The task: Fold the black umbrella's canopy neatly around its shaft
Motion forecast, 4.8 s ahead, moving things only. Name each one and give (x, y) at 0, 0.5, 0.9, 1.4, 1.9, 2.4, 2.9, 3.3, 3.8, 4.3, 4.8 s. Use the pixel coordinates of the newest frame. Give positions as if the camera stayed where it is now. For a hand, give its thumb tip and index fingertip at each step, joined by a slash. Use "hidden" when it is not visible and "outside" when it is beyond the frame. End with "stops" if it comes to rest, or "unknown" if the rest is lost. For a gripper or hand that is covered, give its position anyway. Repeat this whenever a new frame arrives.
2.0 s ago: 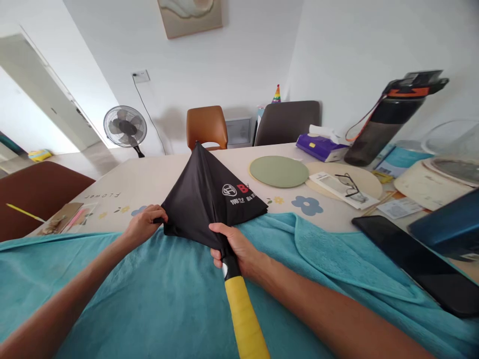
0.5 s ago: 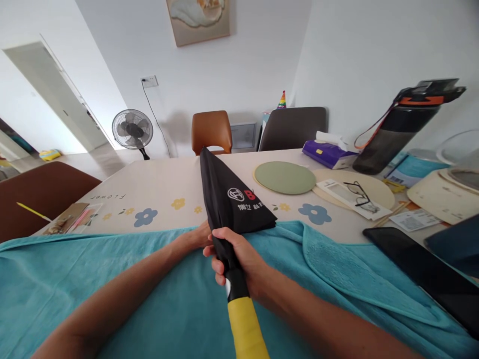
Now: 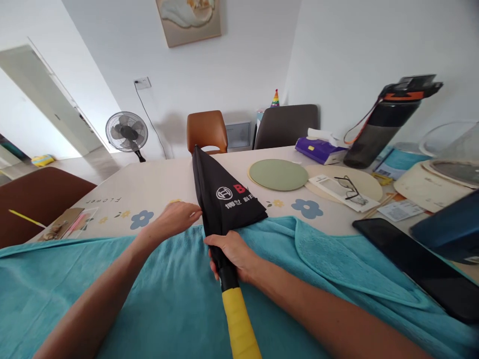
left hand: (200, 213)/(198, 221) (250, 204)/(258, 207) (237, 179)/(243, 177) (161, 204)/(165, 205) (159, 205)/(164, 209) (154, 203)/(160, 205) (153, 210)/(156, 215) (177, 216)/(175, 223) unknown
right hand: (205, 241)/(211, 248) (204, 239)/(210, 242) (205, 240)/(210, 244) (208, 241)/(210, 245) (207, 237)/(209, 245) (207, 234)/(212, 243) (211, 233)/(216, 240) (212, 231)/(218, 238) (212, 220)/(208, 233) (211, 231)/(213, 242) (208, 233)/(212, 241)

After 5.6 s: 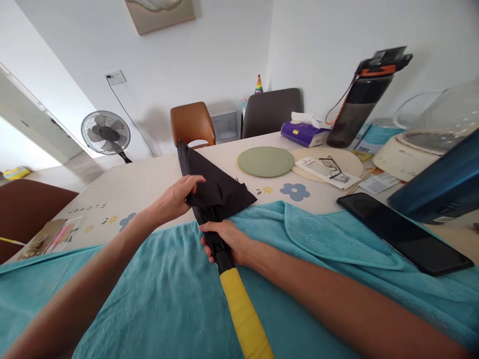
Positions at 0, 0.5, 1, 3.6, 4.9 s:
left hand: (191, 196)/(204, 183) (163, 212)/(173, 209) (147, 207)/(159, 201) (214, 226)/(210, 235) (196, 166)/(202, 164)

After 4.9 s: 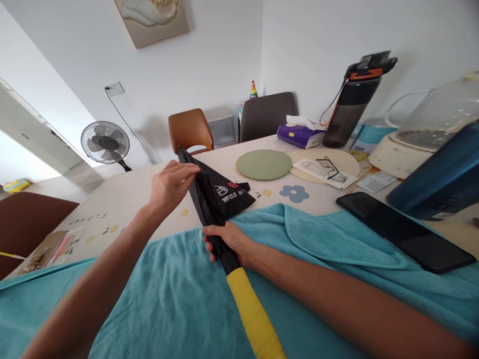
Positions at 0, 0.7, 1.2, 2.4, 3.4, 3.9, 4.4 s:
left hand: (195, 173)/(201, 170) (151, 209)/(158, 208) (141, 215)/(149, 213) (202, 175)/(203, 167) unknown
right hand: (203, 230)/(207, 233) (208, 220)/(211, 229) (208, 227)/(209, 232) (206, 228)/(214, 228) (203, 223)/(198, 233) (205, 229)/(208, 234) (202, 239)/(206, 241)

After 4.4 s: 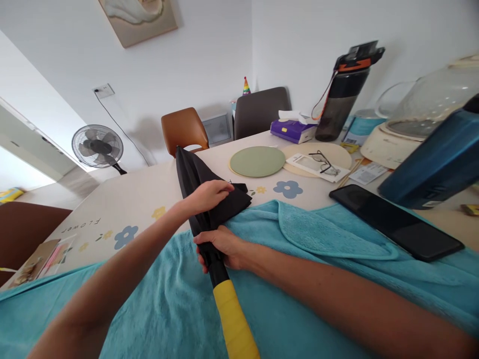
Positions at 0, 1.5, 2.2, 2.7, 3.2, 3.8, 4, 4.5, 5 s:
black umbrella with yellow handle: (203, 214) (202, 211) (204, 209) (203, 205) (202, 203) (193, 201) (192, 201) (196, 204) (194, 207)
left hand: (226, 193)/(234, 192) (150, 220)/(156, 220) (148, 223)/(153, 225) (179, 217)/(191, 211) (210, 225)/(211, 227) (190, 217)/(195, 216) (198, 225)/(203, 227) (190, 210)/(195, 204) (196, 234)/(199, 233)
right hand: (195, 241)/(199, 242) (197, 237)/(200, 240) (199, 227)/(204, 235) (200, 217)/(196, 225) (198, 214)/(195, 226) (200, 211)/(193, 221) (200, 211)/(195, 222) (195, 218)/(194, 229) (197, 231)/(201, 240)

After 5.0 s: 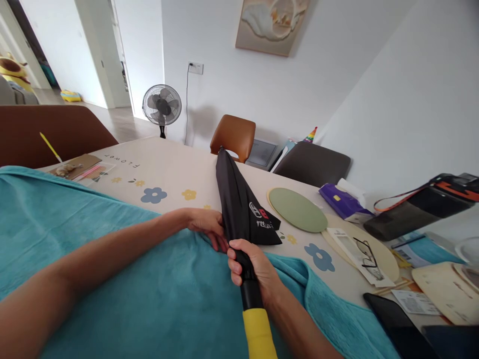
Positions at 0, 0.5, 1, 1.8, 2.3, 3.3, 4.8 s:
black umbrella with yellow handle: (239, 216) (238, 224) (239, 219) (243, 222) (240, 218) (229, 218) (231, 221)
left hand: (225, 241)/(229, 243) (255, 210)/(263, 209) (274, 221)/(276, 224) (226, 186)/(231, 180) (204, 187)/(206, 189) (186, 209)/(190, 215) (223, 202)/(216, 209)
right hand: (231, 241)/(233, 252) (228, 241)/(229, 247) (230, 244)/(232, 248) (229, 241)/(229, 247) (242, 226)/(231, 243) (225, 242)/(231, 245) (219, 244)/(222, 251)

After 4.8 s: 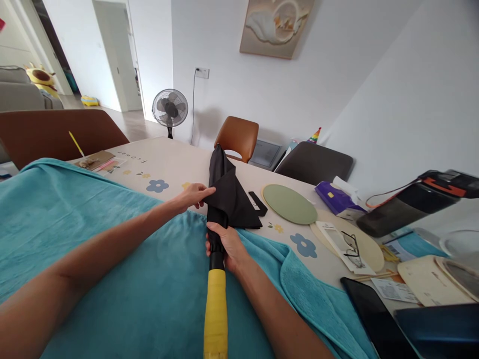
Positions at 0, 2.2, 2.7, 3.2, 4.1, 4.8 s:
black umbrella with yellow handle: (220, 206) (203, 206) (199, 202) (204, 205) (208, 206) (215, 217)
right hand: (208, 223)/(210, 230) (187, 240)/(198, 232) (194, 227)/(192, 233) (195, 232)/(196, 236) stops

